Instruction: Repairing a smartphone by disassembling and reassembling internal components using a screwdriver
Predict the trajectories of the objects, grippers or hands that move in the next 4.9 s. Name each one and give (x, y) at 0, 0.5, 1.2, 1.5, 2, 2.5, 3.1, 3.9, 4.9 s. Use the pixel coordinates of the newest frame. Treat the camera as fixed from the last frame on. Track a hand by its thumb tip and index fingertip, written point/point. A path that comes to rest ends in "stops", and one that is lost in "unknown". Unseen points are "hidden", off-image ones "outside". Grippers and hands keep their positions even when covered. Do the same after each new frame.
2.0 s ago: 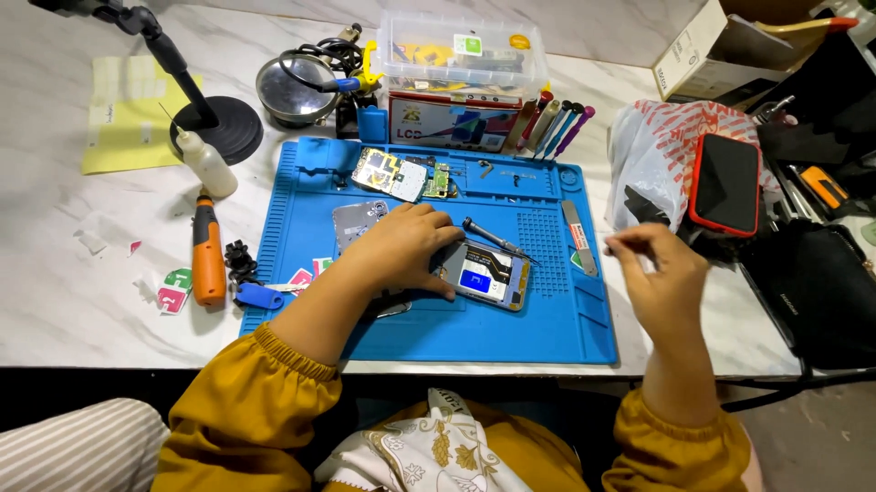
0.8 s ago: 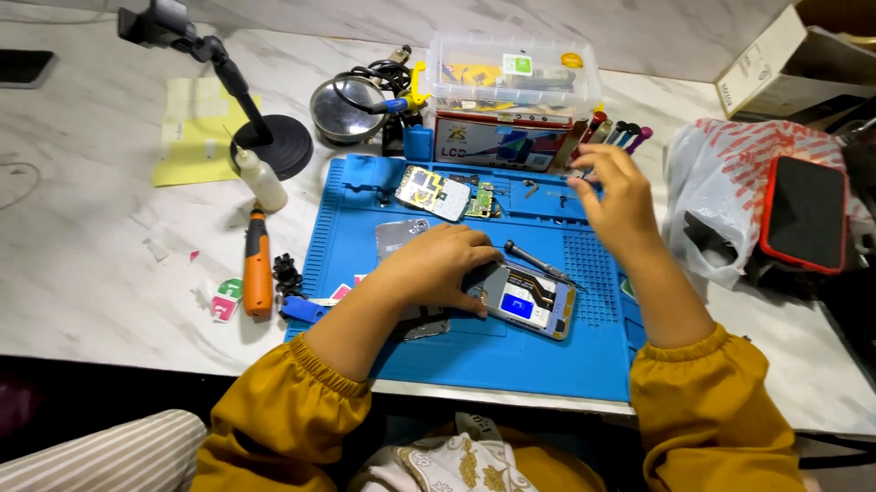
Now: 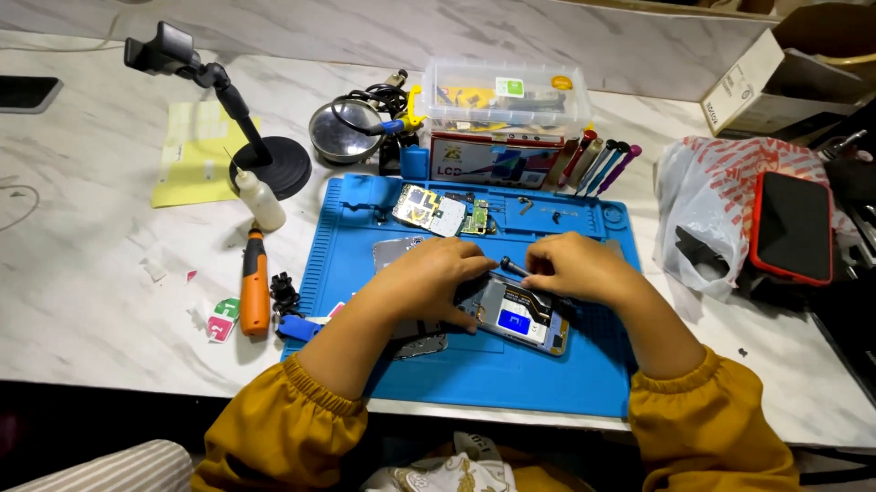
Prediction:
gray precision screwdriver: (531, 277) (531, 283) (484, 282) (476, 283) (474, 285) (474, 283) (472, 281) (475, 280) (564, 226)
left hand: (471, 334)/(488, 269) (446, 326)/(458, 262) (456, 314)/(473, 259) (455, 313)/(466, 261) (454, 311)/(465, 261) (455, 310)/(468, 262) (456, 305)/(459, 284) (454, 304)/(453, 294) (441, 282)/(428, 282)
right hand: (527, 283)/(532, 278) (531, 282)/(537, 284) (480, 304)/(496, 260) (470, 294)/(481, 254) (465, 297)/(480, 258) (469, 297)/(477, 262) (469, 296)/(486, 266) (472, 288)/(488, 256) (556, 235)/(604, 200)

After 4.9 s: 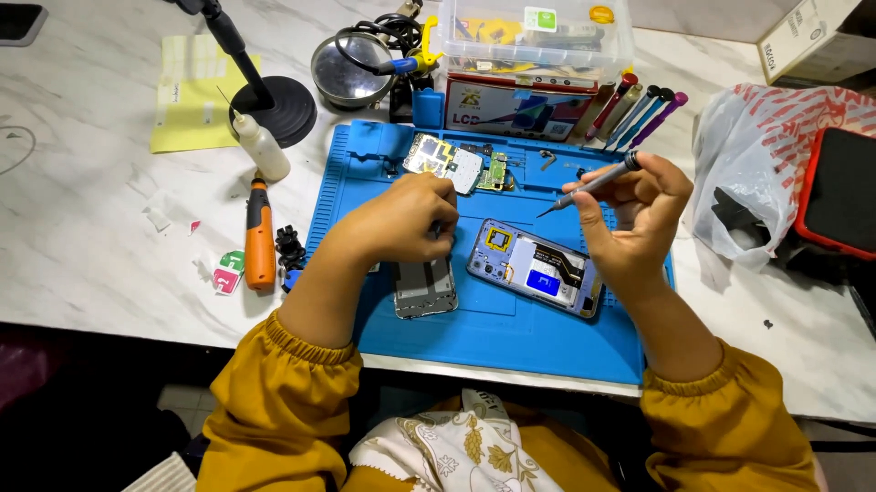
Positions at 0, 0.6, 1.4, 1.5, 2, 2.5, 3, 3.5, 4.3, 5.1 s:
gray precision screwdriver: (590, 186) (616, 196) (612, 205) (615, 206) (667, 226) (636, 317) (624, 315) (625, 319) (620, 310) (618, 311)
left hand: (450, 241)/(435, 242) (441, 233)/(431, 229) (474, 289)/(505, 223) (475, 284)/(511, 218) (469, 283)/(512, 217) (466, 287)/(507, 221) (468, 285)/(506, 224) (468, 286)/(504, 225) (471, 290)/(497, 224) (386, 124)/(386, 116)
right hand: (579, 195)/(639, 156) (602, 207)/(664, 182) (598, 215)/(658, 193) (598, 218)/(662, 193) (640, 235)/(732, 219) (614, 324)/(682, 325) (600, 319)/(654, 321) (599, 319)/(656, 328) (604, 317)/(655, 313) (602, 310)/(646, 313)

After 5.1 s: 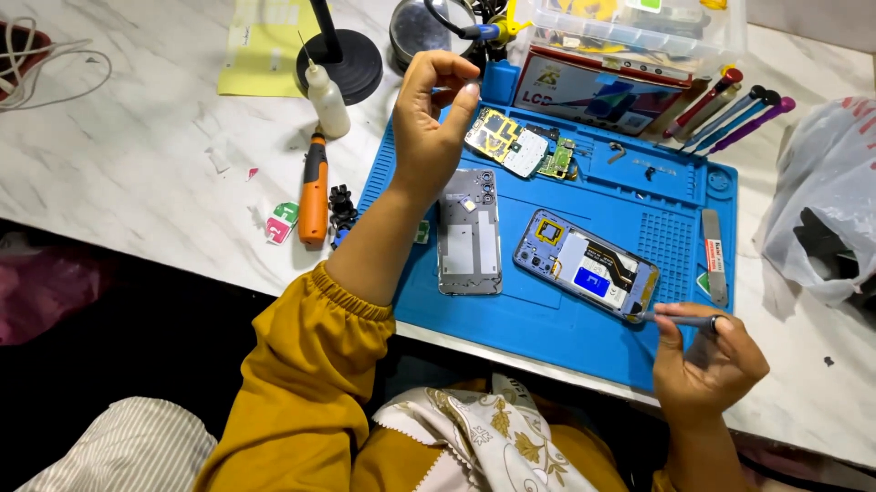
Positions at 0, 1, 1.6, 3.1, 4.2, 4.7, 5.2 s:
left hand: (472, 86)/(474, 77) (474, 88)/(480, 84) (474, 89)/(479, 87) (479, 93)/(485, 90) (483, 94)/(486, 91) (600, 233)/(612, 225) (616, 314)/(624, 304)
right hand: (661, 315)/(717, 327) (672, 315)/(731, 313) (670, 316)/(736, 324) (656, 321)/(725, 327) (664, 314)/(726, 322) (675, 320)/(736, 309) (663, 318)/(733, 312)

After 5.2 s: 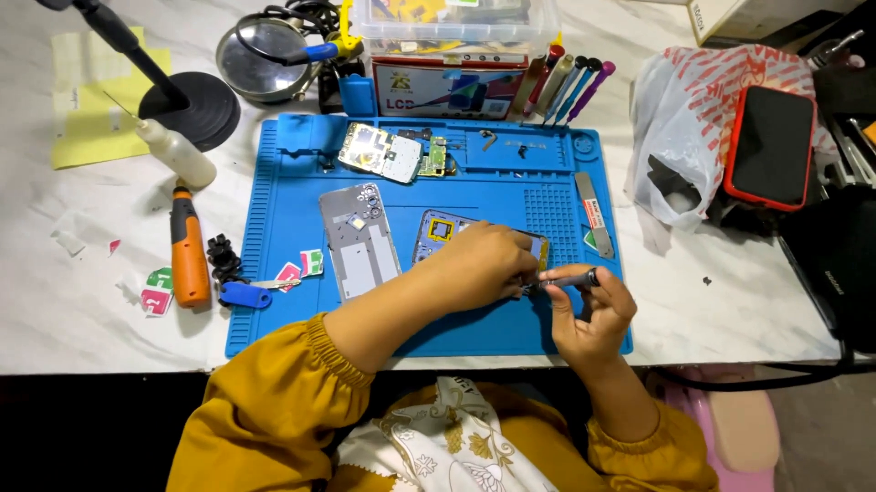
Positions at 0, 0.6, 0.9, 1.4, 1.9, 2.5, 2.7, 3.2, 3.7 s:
right hand: (552, 286)/(601, 266) (558, 278)/(611, 261) (553, 280)/(606, 267) (558, 285)/(604, 263) (560, 288)/(595, 274) (547, 296)/(590, 280) (567, 288)/(598, 271) (564, 288)/(606, 279) (574, 294)/(600, 273)

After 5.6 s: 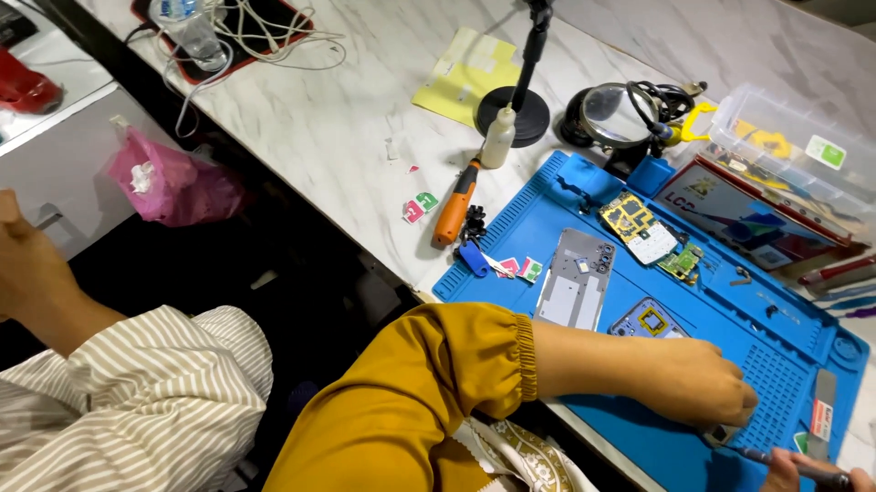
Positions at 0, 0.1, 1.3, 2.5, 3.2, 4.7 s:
gray precision screwdriver: hidden (800, 469) (811, 477) (818, 486) (797, 474) (828, 489)
left hand: (715, 415)/(719, 415) (718, 428)/(721, 426) (715, 438)/(729, 430) (637, 285)/(616, 278) (698, 370)/(714, 380) (707, 438)/(716, 439)

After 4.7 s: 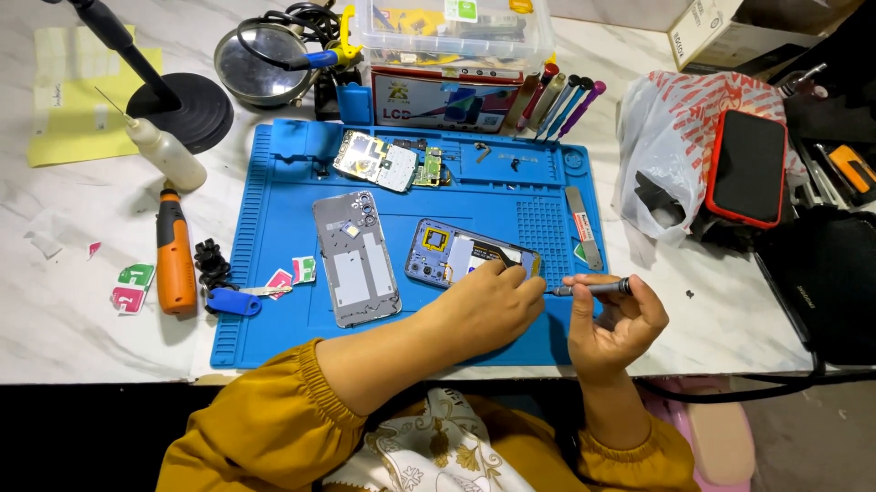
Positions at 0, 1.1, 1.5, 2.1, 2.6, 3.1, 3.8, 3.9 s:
opened blue smartphone frame: (474, 261) (473, 263) (473, 263) (473, 265) (470, 266) (469, 262) (453, 250) (454, 250)
gray precision screwdriver: (591, 288) (565, 270) (560, 280) (562, 272) (538, 281) (523, 257) (510, 266) (517, 264)
left hand: (515, 305)/(521, 300) (344, 218)/(334, 198) (346, 214)/(337, 199) (508, 268)/(516, 261) (509, 300)/(528, 252) (474, 300)/(513, 247) (459, 288)/(488, 247) (460, 289)/(488, 246)
right hand: (579, 287)/(635, 277) (558, 274)/(589, 252) (548, 284)/(583, 263) (556, 279)/(583, 255) (537, 292)/(546, 277) (518, 269)/(526, 249) (511, 272)/(513, 252) (514, 270)/(523, 249)

